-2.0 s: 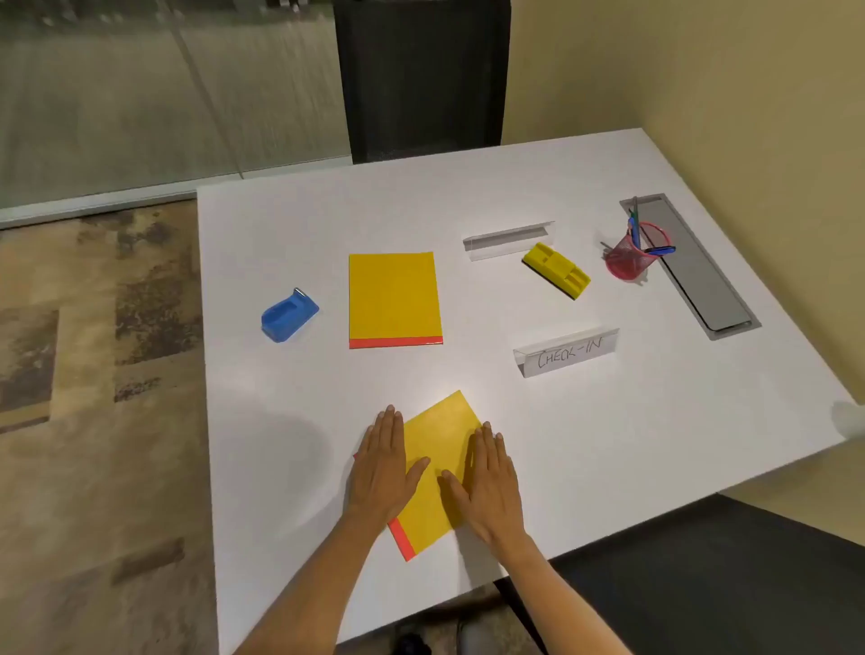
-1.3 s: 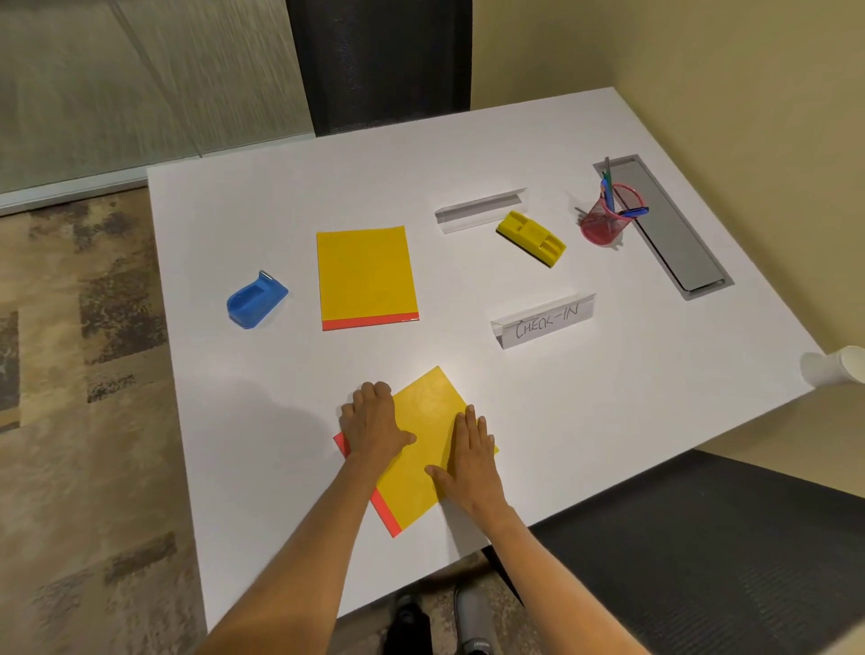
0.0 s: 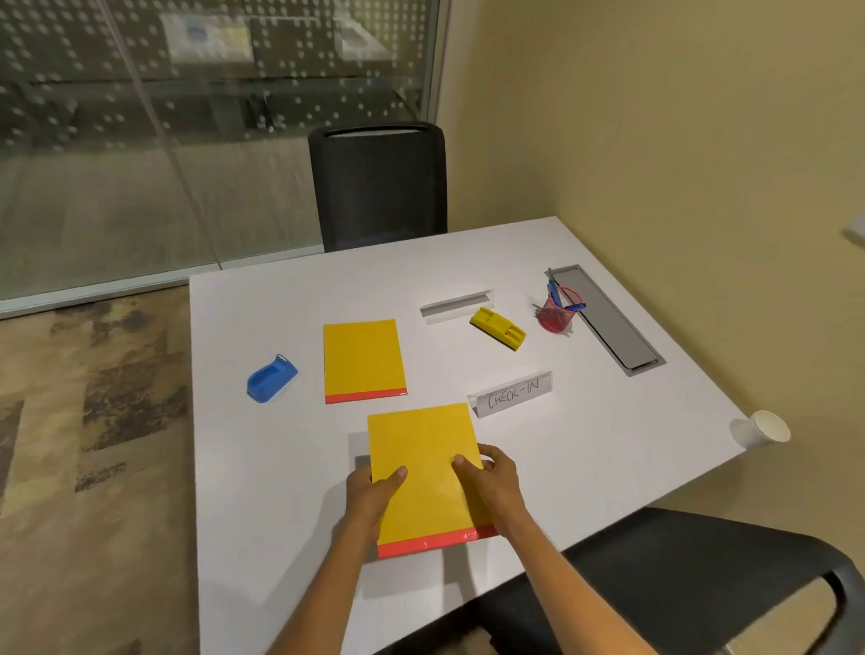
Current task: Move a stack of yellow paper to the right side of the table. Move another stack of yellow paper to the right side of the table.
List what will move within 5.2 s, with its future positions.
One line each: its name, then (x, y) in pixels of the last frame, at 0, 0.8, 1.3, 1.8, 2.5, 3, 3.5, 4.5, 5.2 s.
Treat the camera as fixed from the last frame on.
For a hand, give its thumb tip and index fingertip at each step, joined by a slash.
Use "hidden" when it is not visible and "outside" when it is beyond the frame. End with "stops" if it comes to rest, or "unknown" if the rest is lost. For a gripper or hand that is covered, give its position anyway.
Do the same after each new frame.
yellow paper stack with red edge: (428, 477) (511, 455) (569, 422) (644, 368) (679, 367) (672, 387) (670, 391) (674, 383) (674, 383)
left hand: (405, 471)/(397, 469) (501, 456)/(491, 455) (571, 427)/(552, 423) (624, 387)/(639, 377) (682, 378)/(676, 364) (668, 392)/(682, 388) (669, 395)/(685, 388) (688, 362)/(657, 337) (628, 373)/(588, 326)
right hand: (455, 459)/(469, 452) (546, 433)/(548, 416) (613, 401)/(611, 385) (692, 351)/(689, 341) (724, 357)/(722, 353) (725, 381)/(718, 376) (719, 382)/(719, 374) (703, 345)/(706, 323) (640, 370)/(663, 323)

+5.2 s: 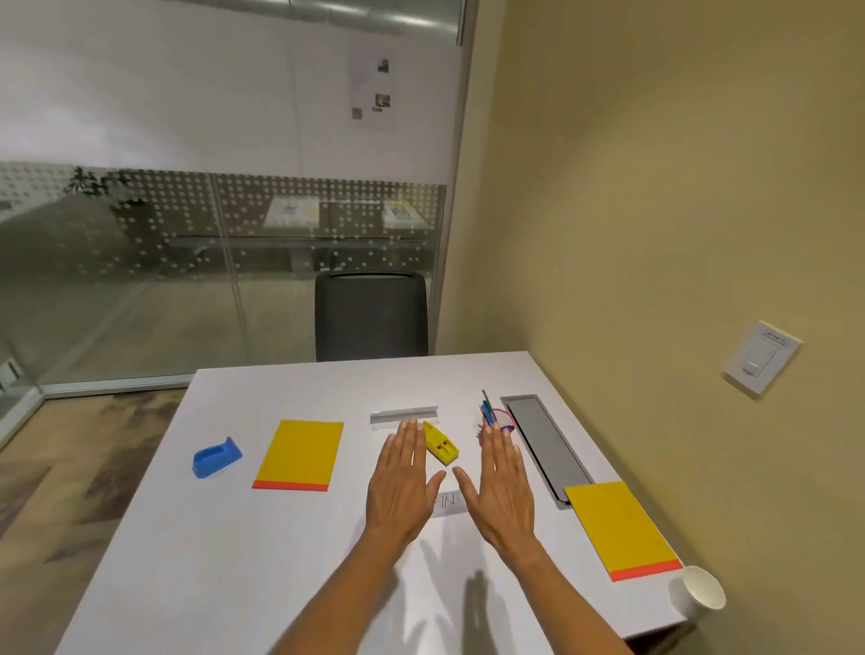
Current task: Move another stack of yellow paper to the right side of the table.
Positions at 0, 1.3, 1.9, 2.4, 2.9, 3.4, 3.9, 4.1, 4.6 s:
yellow paper stack with red edge: (300, 454) (300, 454) (300, 454) (300, 454) (300, 462) (304, 459) (320, 459) (340, 461) (436, 475)
left hand: (446, 468)/(417, 422) (237, 432)/(229, 442) (272, 438)/(264, 438) (287, 454)/(270, 437) (283, 447)/(269, 445) (281, 443)/(271, 436) (295, 448)/(284, 440) (317, 452)/(301, 441) (417, 471)/(391, 456)
right hand: (459, 467)/(492, 429) (268, 434)/(303, 404) (283, 444)/(312, 424) (289, 461)/(318, 444) (285, 472)/(319, 441) (310, 446)/(342, 441) (342, 447)/(354, 442) (366, 450)/(379, 444) (470, 466)/(484, 457)

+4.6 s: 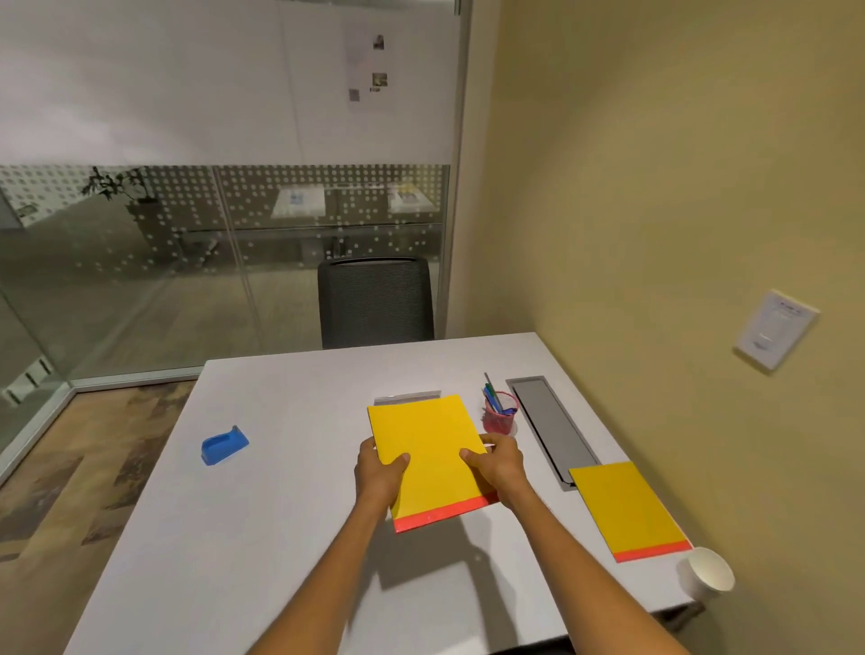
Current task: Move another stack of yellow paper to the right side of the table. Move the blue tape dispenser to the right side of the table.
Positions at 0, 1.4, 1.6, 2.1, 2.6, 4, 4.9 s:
yellow paper stack with red edge: (430, 459) (619, 510) (619, 513) (612, 517) (610, 520) (621, 497) (621, 497)
left hand: (407, 455)/(382, 441) (600, 501)/(598, 493) (599, 500)/(598, 491) (596, 503)/(603, 498) (598, 518)/(606, 505) (498, 458)/(476, 424) (348, 473)/(320, 435)
right hand: (462, 450)/(477, 441) (666, 495)/(671, 493) (666, 500)/(670, 498) (658, 504)/(666, 501) (657, 509)/(665, 502) (524, 453)/(543, 430) (390, 459)/(411, 425)

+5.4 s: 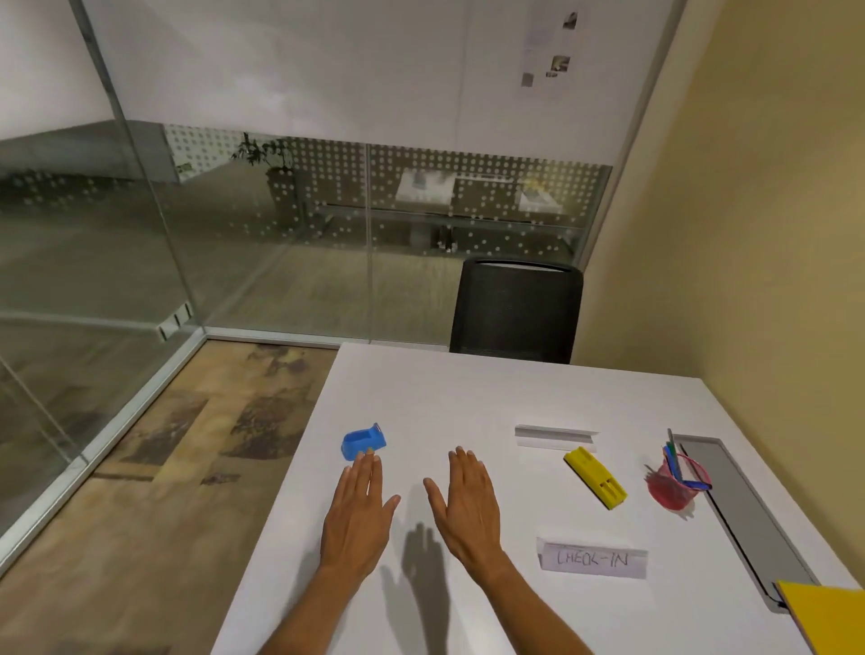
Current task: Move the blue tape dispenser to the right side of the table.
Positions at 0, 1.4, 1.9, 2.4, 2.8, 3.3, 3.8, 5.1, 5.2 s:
blue tape dispenser: (362, 442) (353, 442) (362, 451) (463, 488) (603, 541) (729, 564) (836, 579) (812, 558) (810, 558)
left hand: (400, 485)/(377, 475) (329, 447)/(319, 422) (343, 480)/(328, 443) (449, 492)/(422, 463) (598, 541)/(540, 508) (736, 568)/(651, 504) (807, 587)/(728, 564) (770, 599)/(713, 581) (766, 601)/(710, 581)
right hand: (431, 478)/(455, 448) (351, 438)/(357, 430) (362, 475)/(367, 463) (469, 506)/(473, 502) (639, 593)/(628, 569) (771, 577)/(746, 548) outside/(850, 562) (828, 562)/(812, 540) (826, 563)/(809, 540)

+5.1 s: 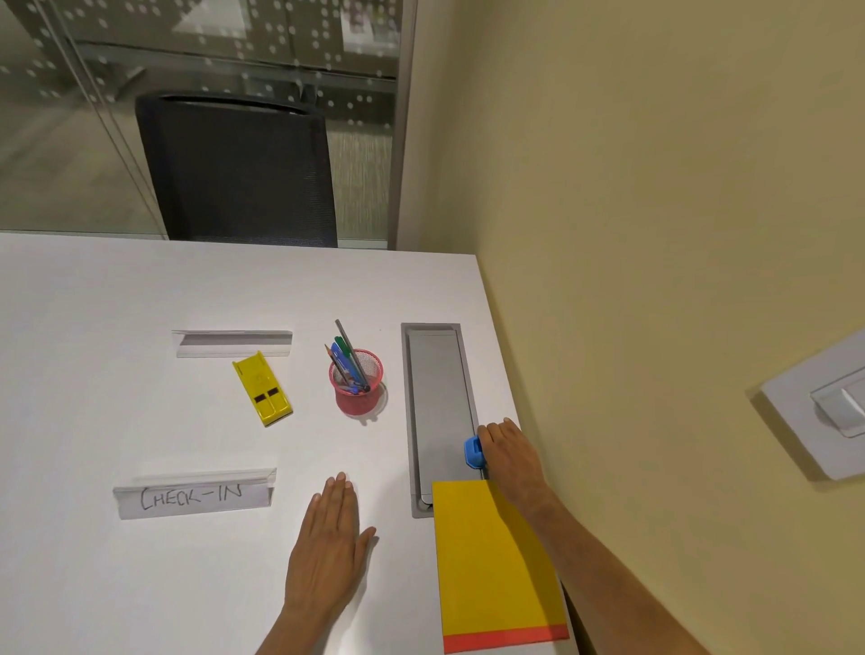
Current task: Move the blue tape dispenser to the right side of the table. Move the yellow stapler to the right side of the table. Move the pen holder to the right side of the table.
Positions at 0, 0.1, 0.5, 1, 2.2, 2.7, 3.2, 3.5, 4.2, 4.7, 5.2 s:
yellow stapler: (262, 388) (262, 388) (262, 388) (262, 388) (254, 377) (327, 355) (469, 381) (475, 406) (479, 410) stops
left hand: (367, 521)/(339, 500) (364, 523)/(338, 500) (360, 531)/(336, 497) (359, 523)/(329, 481) unknown
right hand: (490, 455)/(484, 433) (488, 456)/(482, 432) (476, 464)/(476, 424) (329, 452)/(356, 412) (253, 392)/(271, 378) (337, 383)/(342, 344) (478, 403)/(474, 372) (481, 426)/(475, 393) (486, 425)/(481, 377) (350, 387)/(383, 334) (341, 387)/(368, 350)

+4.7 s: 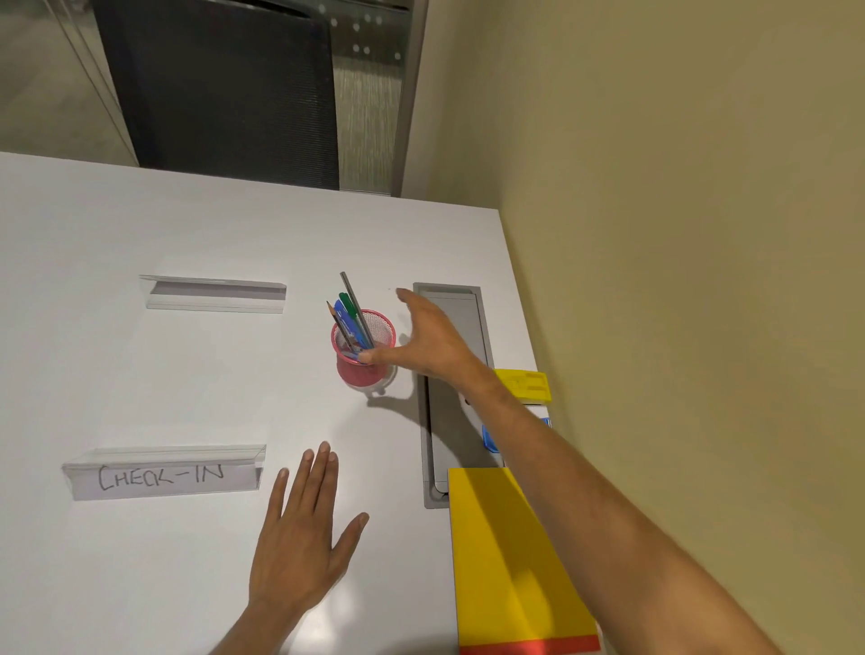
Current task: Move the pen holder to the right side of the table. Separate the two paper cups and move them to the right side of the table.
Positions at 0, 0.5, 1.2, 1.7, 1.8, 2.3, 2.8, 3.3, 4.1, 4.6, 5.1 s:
red mesh pen holder with pens: (364, 350) (359, 343) (513, 322) (517, 328) stops
left hand: (358, 517)/(329, 459) (357, 517)/(328, 459) (357, 518)/(329, 459) (357, 520)/(328, 460) (357, 520)/(328, 460) (357, 518)/(327, 459) (398, 554)/(360, 492) (441, 651)/(391, 548) outside/(343, 589) outside outside
right hand: (359, 354)/(398, 292) (346, 353)/(378, 311) (495, 318)/(534, 299) (500, 324)/(536, 305) (501, 324)/(537, 304) (514, 318)/(567, 277) (555, 525)/(599, 471) outside outside outside outside

